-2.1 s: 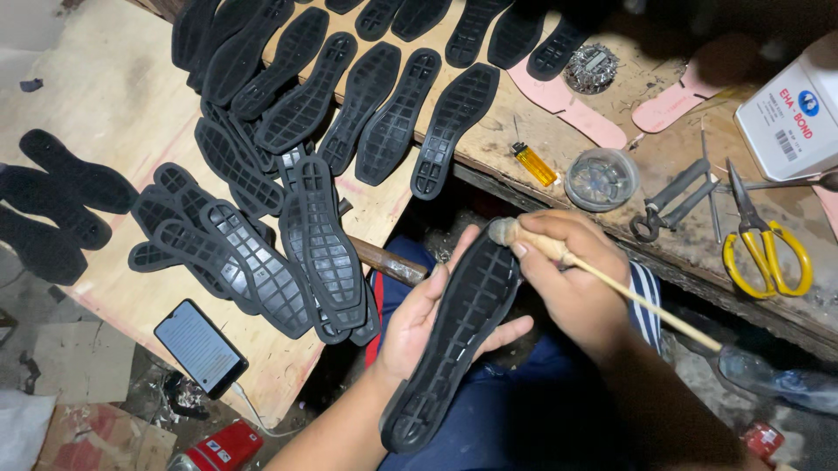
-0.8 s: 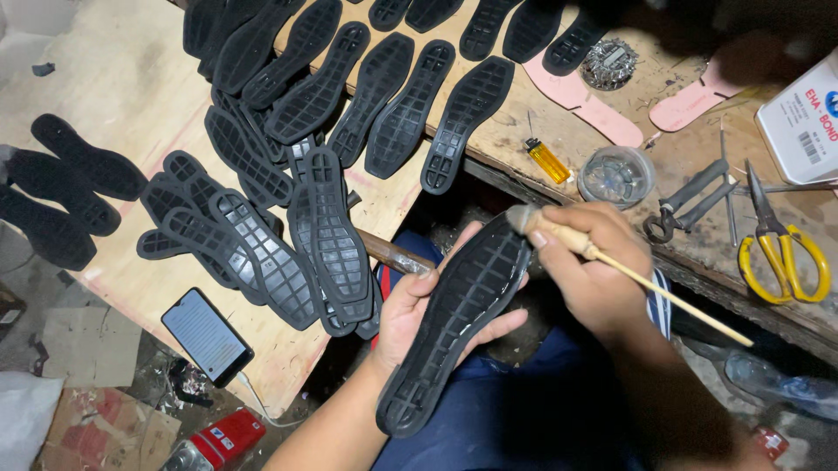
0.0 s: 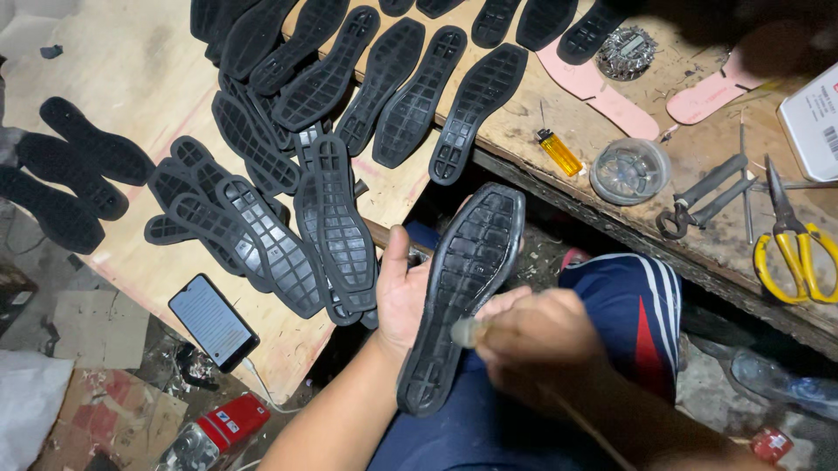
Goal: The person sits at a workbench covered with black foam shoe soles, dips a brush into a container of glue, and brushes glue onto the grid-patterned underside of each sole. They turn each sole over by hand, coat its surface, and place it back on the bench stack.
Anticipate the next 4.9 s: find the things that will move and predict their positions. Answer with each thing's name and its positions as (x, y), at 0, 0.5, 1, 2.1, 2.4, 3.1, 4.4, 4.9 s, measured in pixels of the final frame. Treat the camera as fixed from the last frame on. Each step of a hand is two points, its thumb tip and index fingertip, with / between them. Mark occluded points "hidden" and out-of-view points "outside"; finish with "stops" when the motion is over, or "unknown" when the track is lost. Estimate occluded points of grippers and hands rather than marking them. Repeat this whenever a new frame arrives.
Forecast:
wooden-handled glue brush: (543, 387) (589, 283) (559, 325) (544, 389) (551, 378) (551, 381) (606, 300) (646, 296)
black grid-patterned shoe sole: (461, 296) (475, 308) (477, 266) (469, 236) (451, 226) (453, 237) (460, 278) (447, 309)
left hand: (396, 226)/(489, 212) (420, 251)/(492, 239) (401, 234)/(478, 212) (401, 197)/(464, 165) (385, 200)/(438, 160) (385, 225)/(443, 173) (382, 286)/(462, 224) (366, 309)/(456, 251)
right hand: (493, 330)/(491, 322) (527, 270)/(525, 258) (483, 327)/(469, 314) (481, 345)/(474, 334) (493, 344)/(491, 329) (496, 343)/(492, 333) (532, 271)/(543, 249) (564, 258)/(578, 238)

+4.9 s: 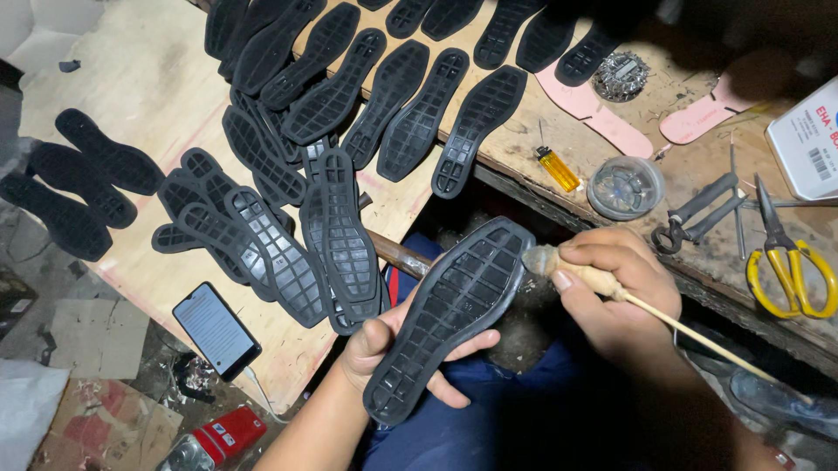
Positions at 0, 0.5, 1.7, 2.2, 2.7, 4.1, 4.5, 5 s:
wooden-handled glue brush: (642, 306) (636, 279) (589, 295) hidden hidden (642, 179) (728, 188) (648, 179)
black grid-patterned shoe sole: (449, 318) (422, 312) (135, 121) (117, 126) (98, 113) (143, 122) stops
black grid-patterned shoe sole: (347, 228) (347, 228) (347, 228) (347, 228) (347, 228) (351, 243) (407, 336) (439, 337)
left hand: (370, 316)/(457, 262) (382, 323)/(445, 258) (169, 130)/(156, 113) (153, 131)/(151, 134) (144, 110)/(149, 117) (349, 223)/(307, 187) (368, 301)/(407, 259) (412, 307)/(451, 252)
right hand: (562, 269)/(576, 250) (561, 248)/(573, 228) (554, 279)/(556, 268) unknown

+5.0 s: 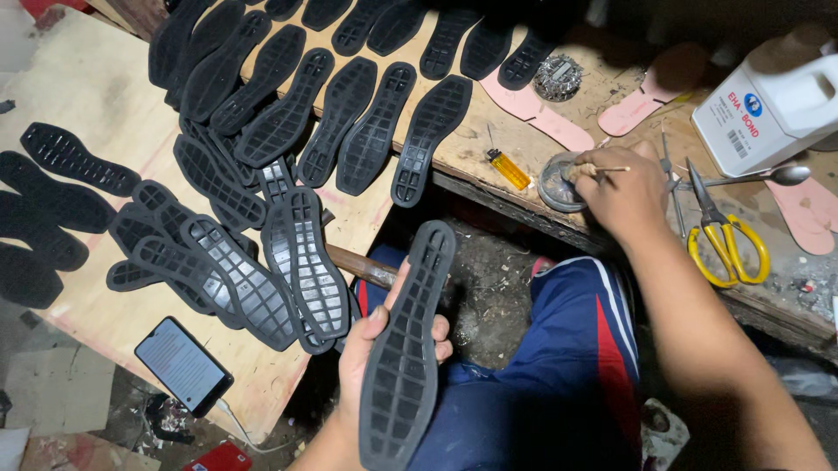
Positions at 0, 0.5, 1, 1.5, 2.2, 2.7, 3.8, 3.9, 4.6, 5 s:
wooden-handled glue brush: (593, 170) (630, 257) (555, 283) (588, 290) (601, 297) (518, 372) (554, 318) (526, 382) (544, 348) (514, 387)
black grid-patterned shoe sole: (409, 343) (433, 347) (449, 348) (440, 347) (417, 360) (419, 346) (447, 312) (444, 307) (437, 262) (437, 258)
left hand: (378, 316)/(413, 258) (404, 335)/(444, 258) (428, 358)/(459, 268) (415, 355)/(454, 262) (378, 339)/(452, 272) (384, 327)/(444, 257) (382, 311)/(455, 248) (383, 312)/(452, 250) (385, 261)/(429, 206) (389, 257)/(430, 199)
right hand: (579, 180)/(581, 165) (549, 247)/(557, 220) (495, 267)/(512, 258) (516, 251)/(534, 247) (522, 269)/(534, 257) (475, 317)/(476, 307) (489, 303)/(492, 292) (483, 321)/(486, 320) (474, 335)/(469, 322) (455, 350)/(451, 337)

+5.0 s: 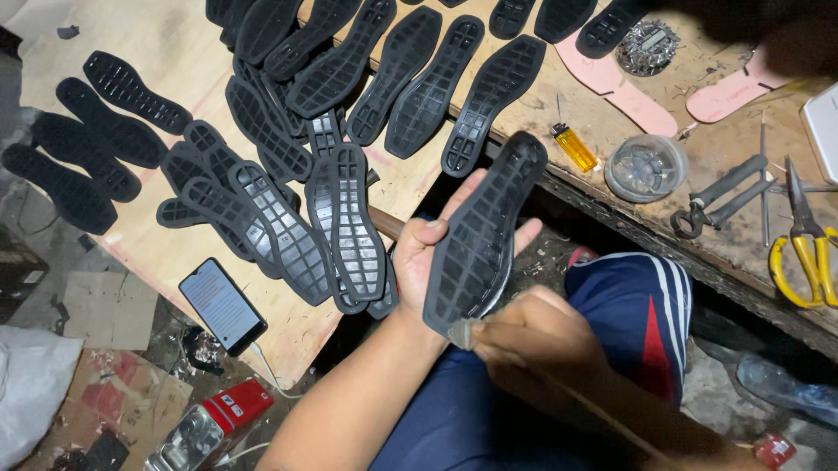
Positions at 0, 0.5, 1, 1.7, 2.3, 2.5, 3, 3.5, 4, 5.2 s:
wooden-handled glue brush: (553, 382) (594, 317) (590, 319) (544, 351) (688, 266) (757, 177) (685, 153) (627, 300) (583, 329) (536, 375)
black grid-patterned shoe sole: (482, 235) (505, 267) (495, 247) (492, 244) (463, 253) (411, 245) (425, 281) (497, 272) (505, 258) (481, 214)
left hand: (438, 229)/(489, 172) (451, 266)/(515, 189) (457, 228)/(504, 161) (461, 214)/(489, 171) (411, 209)/(463, 159) (327, 244)/(408, 159) (363, 249)/(444, 207) (424, 219)/(511, 195) (429, 215)/(510, 194) (395, 167)/(473, 130)
right hand: (493, 334)/(491, 321) (513, 275)/(512, 256) (493, 306)/(486, 287) (483, 320)/(477, 307) (601, 221)/(617, 202) (680, 162)/(692, 144) (645, 162)/(654, 149) (531, 281)/(539, 256) (495, 302)/(498, 284) (485, 330)/(475, 315)

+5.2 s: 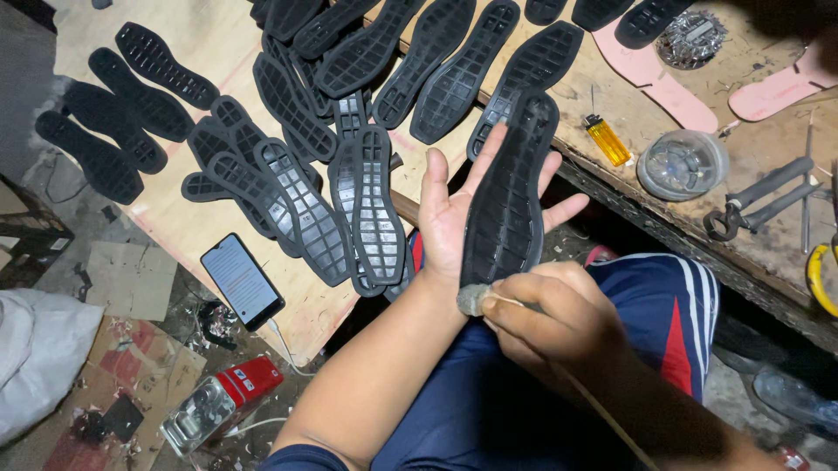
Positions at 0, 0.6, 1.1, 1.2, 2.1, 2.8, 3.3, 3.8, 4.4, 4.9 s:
wooden-handled glue brush: (557, 369) (557, 351) (554, 365) (557, 362) (582, 366) (588, 347) (676, 287) (676, 290) (684, 298) (576, 356)
black grid-patterned shoe sole: (508, 203) (466, 186) (463, 187) (468, 194) (498, 247) (498, 276) (468, 288) (473, 298) (477, 299) (492, 283)
left hand: (423, 150)/(505, 117) (389, 148)/(457, 105) (397, 151)/(453, 108) (423, 165)/(462, 113) (458, 230)/(508, 176) (459, 262)/(519, 207) (426, 268)/(499, 223) (430, 276)/(507, 237) (433, 283)/(510, 233) (449, 241)/(527, 212)
right hand: (505, 321)/(497, 305) (503, 321)/(495, 298) (500, 329)/(496, 314) (509, 314)/(505, 296) (536, 298)/(530, 283) (558, 282)/(555, 262) (594, 254)/(608, 234) (610, 250)/(625, 230) (604, 241)/(625, 223) (501, 314)/(501, 308)

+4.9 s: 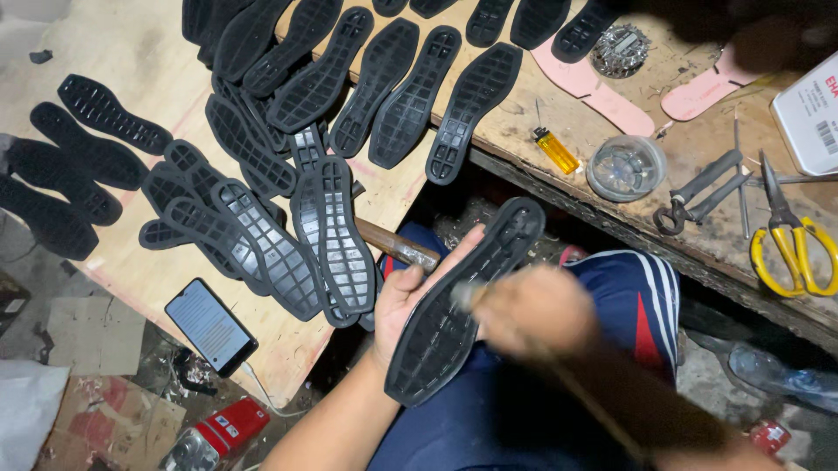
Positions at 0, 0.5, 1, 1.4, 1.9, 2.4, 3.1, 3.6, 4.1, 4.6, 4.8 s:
wooden-handled glue brush: (550, 362) (543, 379) (539, 351) (603, 237) (636, 245) (641, 250) (622, 274) (586, 279) (578, 280) (571, 280) (568, 280)
black grid-patterned shoe sole: (461, 301) (466, 245) (481, 255) (479, 279) (445, 305) (411, 306) (318, 281) (144, 102) (131, 78) (117, 73) (128, 79)
left hand: (413, 264)/(487, 227) (386, 201)/(472, 173) (412, 201)/(484, 185) (399, 227)/(497, 202) (394, 284)/(474, 241) (359, 284)/(431, 239) (310, 350)/(307, 307) (162, 120)/(147, 95) (151, 86)/(150, 81) (150, 67)/(161, 74) (195, 114)/(194, 110)
right hand: (475, 329)/(474, 323) (487, 334)/(479, 324) (465, 330)/(457, 312) (537, 205)/(544, 196) (558, 208)/(563, 194) (569, 230)/(575, 215) (567, 271)/(560, 260) (548, 272)/(545, 261) unknown

